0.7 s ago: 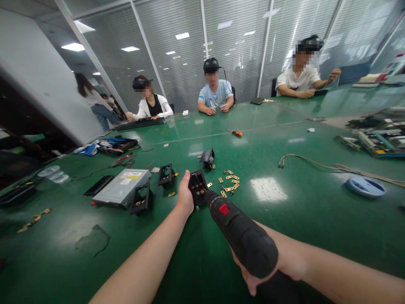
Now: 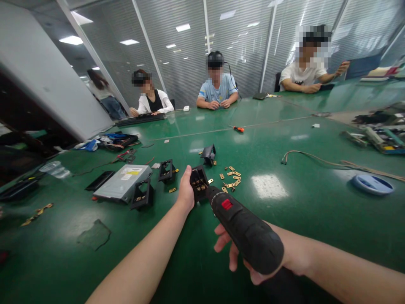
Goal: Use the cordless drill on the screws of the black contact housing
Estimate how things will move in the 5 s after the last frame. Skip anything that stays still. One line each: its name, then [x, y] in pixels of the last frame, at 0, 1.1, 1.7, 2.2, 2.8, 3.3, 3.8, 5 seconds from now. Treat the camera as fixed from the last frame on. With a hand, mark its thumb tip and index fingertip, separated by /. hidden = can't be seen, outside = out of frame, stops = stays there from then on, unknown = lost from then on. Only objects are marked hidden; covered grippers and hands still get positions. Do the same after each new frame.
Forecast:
right hand: outside/[217, 239] outside/[244, 269] outside/[243, 266] [248, 288]/[238, 263] [250, 288]/[238, 261] [251, 293]/[242, 265] [254, 299]/[241, 266] [250, 288]/[238, 263]

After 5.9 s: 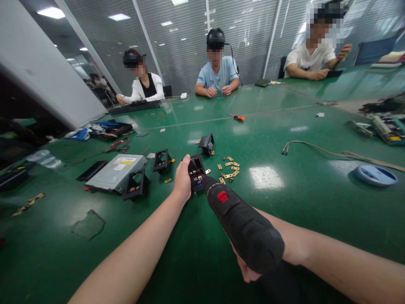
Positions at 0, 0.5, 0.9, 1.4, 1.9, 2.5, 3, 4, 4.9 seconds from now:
left hand: [188, 154]/[193, 161] [189, 155]/[194, 161] [192, 155]/[195, 160] [197, 158]/[196, 160] stops
right hand: [242, 276]/[232, 253] outside/[237, 256] outside/[240, 259] [254, 300]/[238, 258] [251, 291]/[233, 253] outside/[235, 258] outside/[233, 252] outside/[237, 257] [242, 276]/[232, 251]

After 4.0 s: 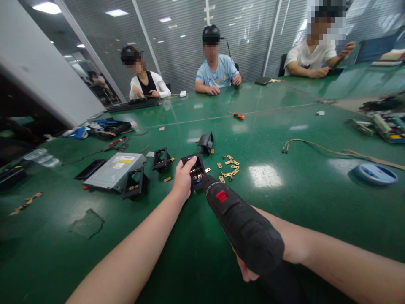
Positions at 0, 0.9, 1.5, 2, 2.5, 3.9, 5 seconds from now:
right hand: outside/[237, 256] [242, 275]/[232, 249] [255, 299]/[231, 252] outside/[231, 250] outside/[232, 251] [252, 289]/[238, 255] [246, 285]/[235, 255]

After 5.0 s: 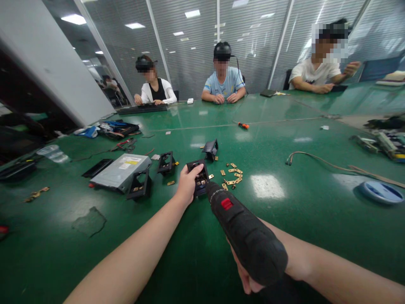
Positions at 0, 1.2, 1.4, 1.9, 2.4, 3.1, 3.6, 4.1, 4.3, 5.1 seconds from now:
black cordless drill with red switch: [247, 233] [245, 233] [246, 233] [245, 234] [245, 235] [245, 234] [246, 235] [244, 235] [244, 234] [233, 233]
right hand: [249, 296]/[236, 264] outside/[230, 262] outside/[232, 263] outside/[230, 263] outside/[230, 260] outside/[230, 259] [250, 296]/[229, 260] outside/[225, 257] outside/[225, 258] outside/[232, 263]

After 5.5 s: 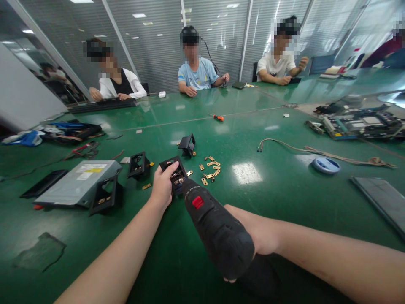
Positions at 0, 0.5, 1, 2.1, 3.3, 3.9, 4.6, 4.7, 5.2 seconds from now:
black cordless drill with red switch: [218, 228] [221, 227] [222, 227] [233, 205] [228, 209] stops
left hand: [179, 161]/[176, 163] [180, 162]/[176, 163] [180, 162]/[177, 164] [177, 162]/[175, 165] [157, 157]/[177, 162] stops
right hand: outside/[217, 257] [234, 299]/[211, 255] [228, 295]/[212, 256] [228, 251]/[206, 208] [222, 243]/[210, 220] [218, 244]/[206, 214] [214, 236]/[207, 216] [215, 239]/[207, 219] [214, 237]/[204, 209]

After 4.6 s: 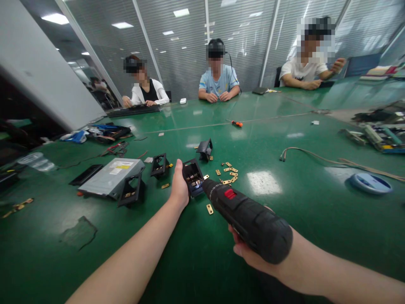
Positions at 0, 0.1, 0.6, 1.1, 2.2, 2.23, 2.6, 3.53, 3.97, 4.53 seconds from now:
right hand: [232, 244]/[225, 221] [233, 248]/[225, 225] [232, 245]/[222, 214] [238, 252]/[232, 232] [237, 245]/[232, 228] [237, 244]/[232, 228] [240, 256]/[233, 230] [238, 254]/[231, 231] [239, 256]/[229, 227] [240, 256]/[231, 231]

